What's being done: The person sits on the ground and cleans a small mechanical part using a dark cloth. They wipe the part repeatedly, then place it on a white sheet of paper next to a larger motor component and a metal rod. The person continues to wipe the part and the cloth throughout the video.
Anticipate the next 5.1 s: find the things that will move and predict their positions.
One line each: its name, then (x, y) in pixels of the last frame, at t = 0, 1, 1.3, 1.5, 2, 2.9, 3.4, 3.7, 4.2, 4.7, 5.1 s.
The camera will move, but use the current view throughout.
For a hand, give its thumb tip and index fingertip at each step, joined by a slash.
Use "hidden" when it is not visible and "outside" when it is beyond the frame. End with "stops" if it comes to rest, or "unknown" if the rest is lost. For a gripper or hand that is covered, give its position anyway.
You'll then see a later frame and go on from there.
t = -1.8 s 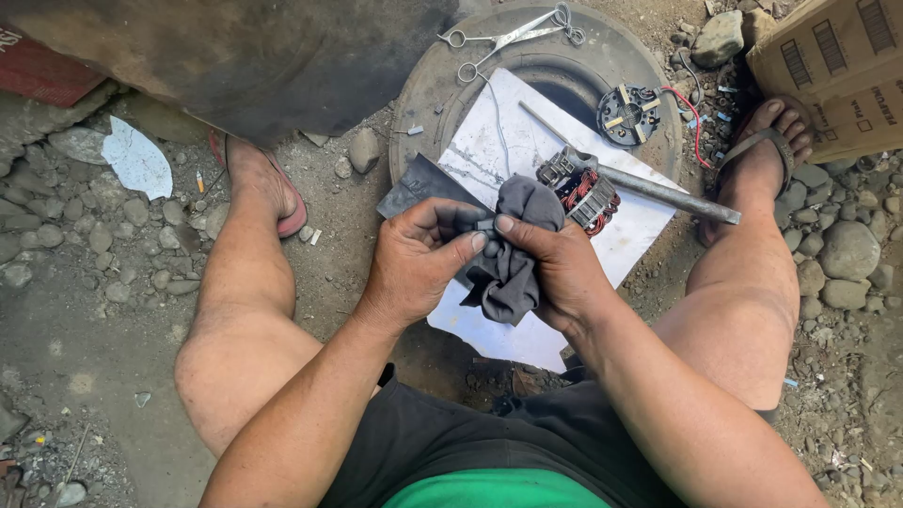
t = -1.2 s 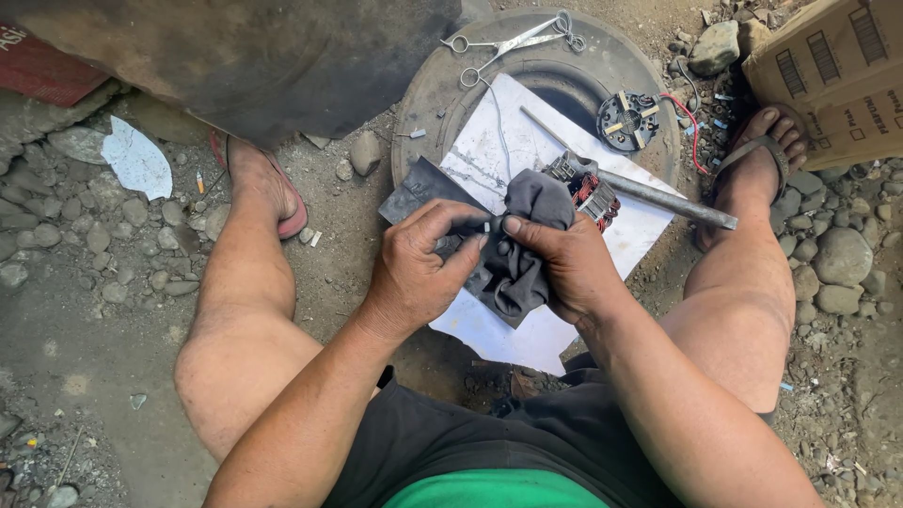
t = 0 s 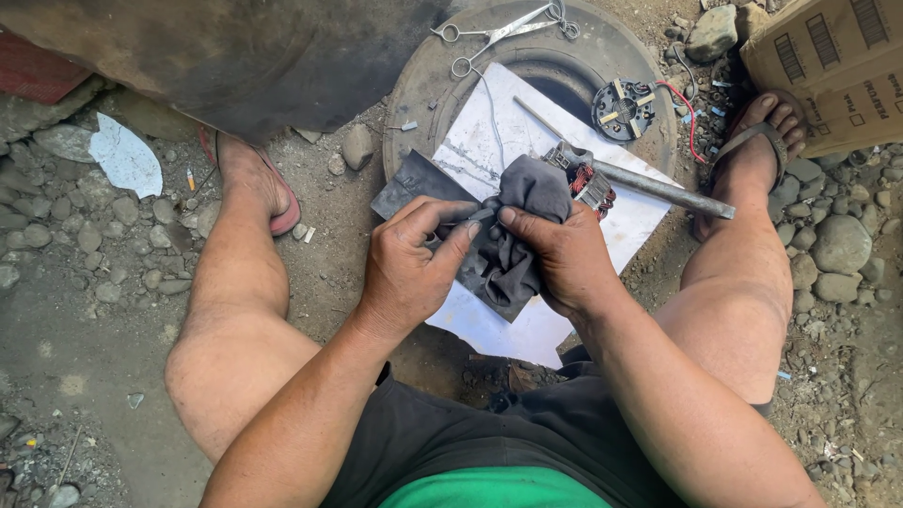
dark grey cloth: (519, 233) (518, 232) (515, 234) (518, 234) (517, 231) (507, 248) (476, 275) (459, 284) stops
small carbon brush with wire lead: (483, 216) (483, 212) (480, 214) (481, 211) (480, 210) (478, 221) (419, 221) (421, 230) (429, 229) (436, 229) hidden
left hand: (472, 221)/(473, 209) (478, 226)/(471, 210) (476, 222)/(467, 206) (470, 222)/(466, 203) (470, 218)/(467, 203) (476, 222)/(474, 203) (422, 235)/(424, 224) (419, 241)/(418, 228) (426, 245)/(422, 245) (429, 241)/(425, 241) (431, 234)/(426, 232)
right hand: (497, 213)/(503, 205) (492, 211)/(500, 200) (490, 213)/(500, 200) (493, 213)/(502, 202) (489, 211)/(498, 202) (487, 229)/(490, 214) (488, 300)/(490, 291) (474, 297)/(465, 294) stops

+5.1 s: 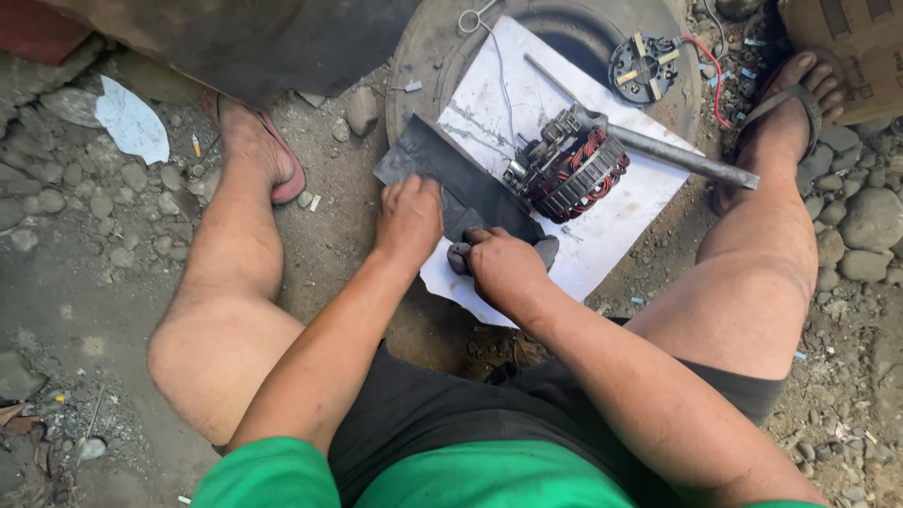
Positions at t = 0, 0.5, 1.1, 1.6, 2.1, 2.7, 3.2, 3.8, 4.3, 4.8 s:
left hand: (436, 203)/(431, 202) (426, 205)/(419, 206) (420, 213)/(414, 211) (416, 205)/(408, 204) (419, 206)/(413, 205) (419, 210)/(414, 209) (426, 215)/(421, 214) (420, 211)/(416, 210) (424, 211)/(420, 207) (432, 195)/(423, 188)
right hand: (477, 263)/(475, 261) (481, 266)/(476, 263) (481, 270)/(476, 262) (482, 271)/(476, 262) (482, 270)/(478, 263) (483, 270)/(477, 263) (480, 267)/(476, 262) (481, 270)/(475, 263) (483, 269)/(474, 262) (496, 270)/(485, 258)

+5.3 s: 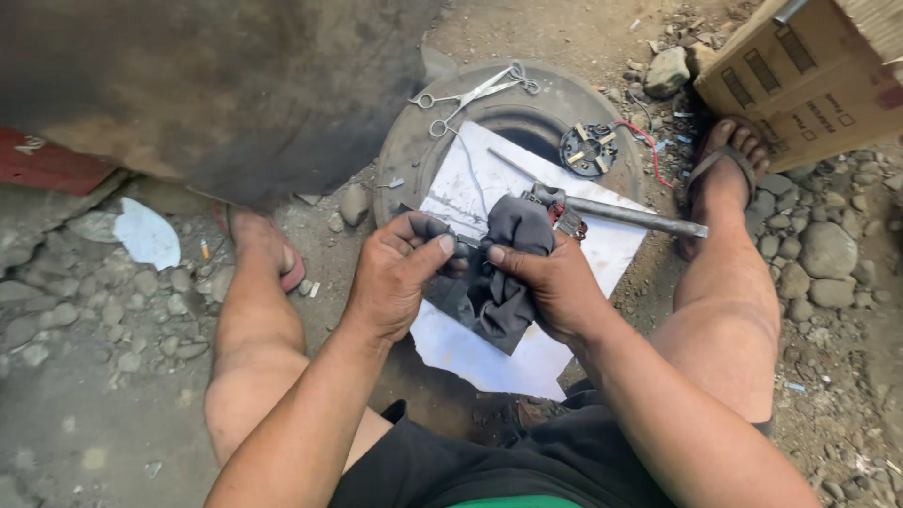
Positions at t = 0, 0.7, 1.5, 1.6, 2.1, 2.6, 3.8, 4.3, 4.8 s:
dark grey cloth: (512, 261) (521, 244) (577, 286) (571, 293) (561, 282) (501, 304) (550, 331) stops
small carbon brush with wire lead: (467, 247) (481, 247) (533, 279) (528, 285) (519, 293) (383, 276) hidden hidden hidden
left hand: (452, 239)/(447, 233) (478, 253)/(472, 239) (522, 291)/(528, 262) (522, 291)/(528, 267) (508, 298)/(511, 288) (387, 285)/(387, 274) (452, 315)/(442, 315) stops
right hand: (488, 253)/(494, 241) (497, 255)/(506, 249) (543, 274)/(551, 257) (538, 281)/(545, 264) (532, 286)/(544, 274) (499, 340)/(508, 337) (487, 356)/(478, 345) stops

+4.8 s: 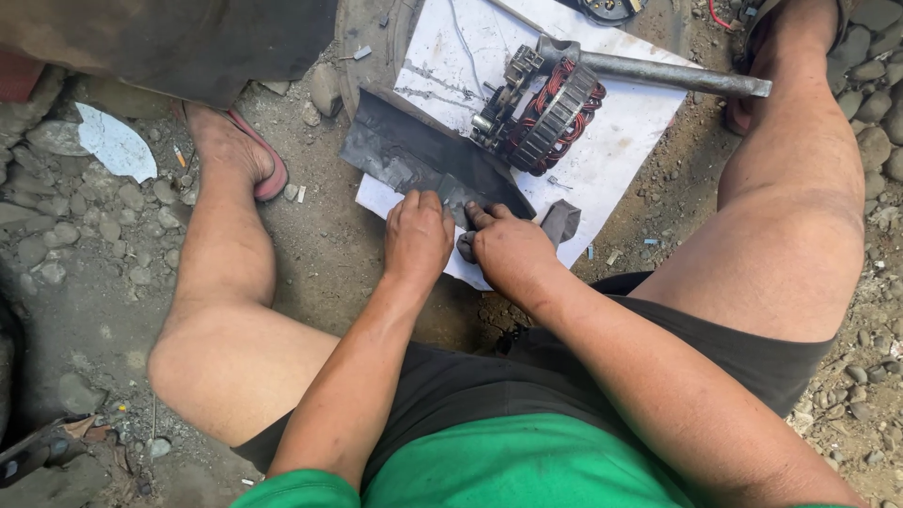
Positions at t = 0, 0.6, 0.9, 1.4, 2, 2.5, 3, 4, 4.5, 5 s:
left hand: (447, 214)/(435, 213) (455, 199)/(444, 197) (455, 196)/(444, 193) (449, 213)/(437, 209) (456, 192)/(446, 190) (448, 210)/(437, 211) (450, 202)/(440, 202) (447, 206)/(435, 207) (447, 205)/(439, 199) (449, 195)/(444, 190)

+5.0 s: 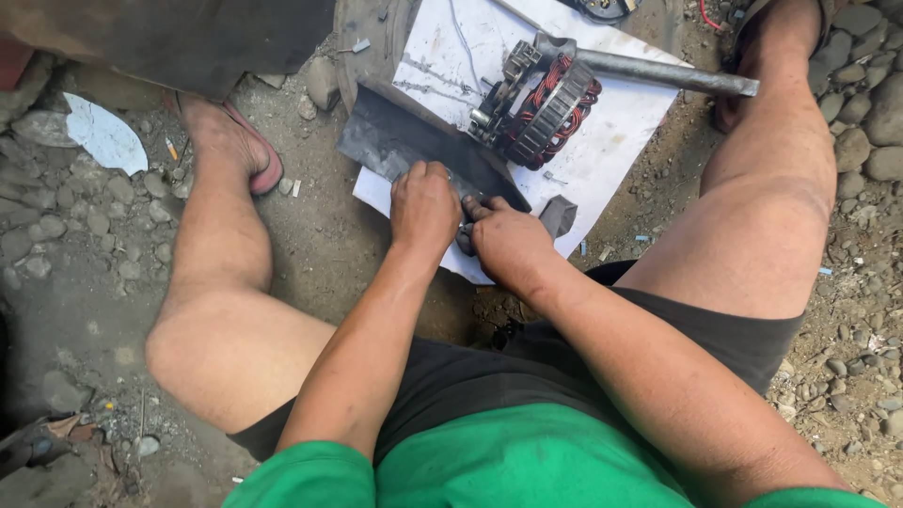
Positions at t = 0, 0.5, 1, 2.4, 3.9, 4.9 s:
dark grey cloth: (556, 217) (556, 218) (556, 217) (556, 217) (470, 212) (474, 197)
left hand: (447, 189)/(441, 185) (441, 206)/(434, 202) (451, 186)/(441, 185) (427, 217)/(419, 216) (447, 213)/(441, 212) (453, 199)/(446, 195)
right hand: (486, 237)/(478, 237) (485, 238)/(476, 236) (486, 239)/(478, 237) (485, 238)/(476, 235) (442, 193)/(450, 190) (454, 194)/(459, 192)

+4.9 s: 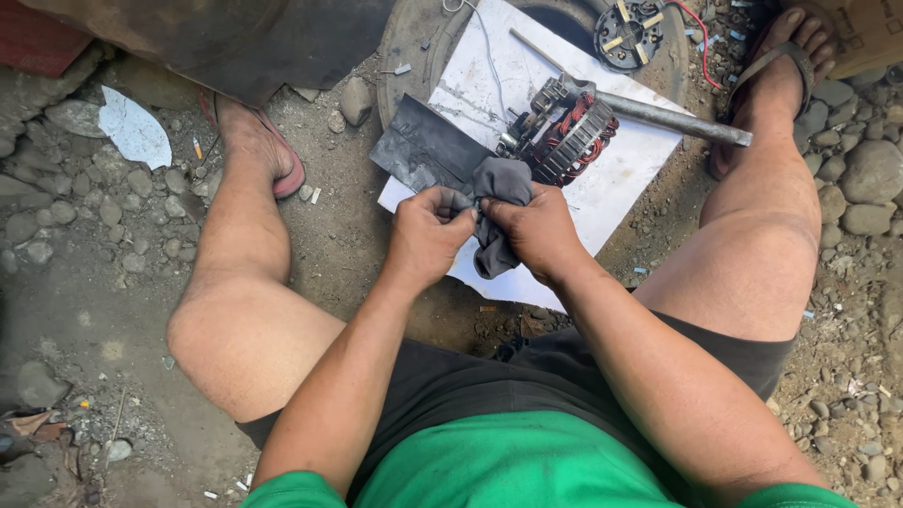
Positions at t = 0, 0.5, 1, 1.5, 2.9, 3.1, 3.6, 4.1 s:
dark grey cloth: (498, 212) (555, 245) stops
left hand: (478, 212)/(470, 208) (460, 220)/(451, 213) (457, 213)/(445, 217) (467, 208)/(460, 204) (461, 224)/(453, 218) (465, 215)/(458, 209) (469, 202)/(464, 202) (462, 219)/(455, 213)
right hand: (480, 207)/(484, 205) (496, 258)/(489, 254) (495, 257)/(488, 252) (501, 261)/(492, 254) (505, 239)/(500, 239) (487, 252)/(486, 252) stops

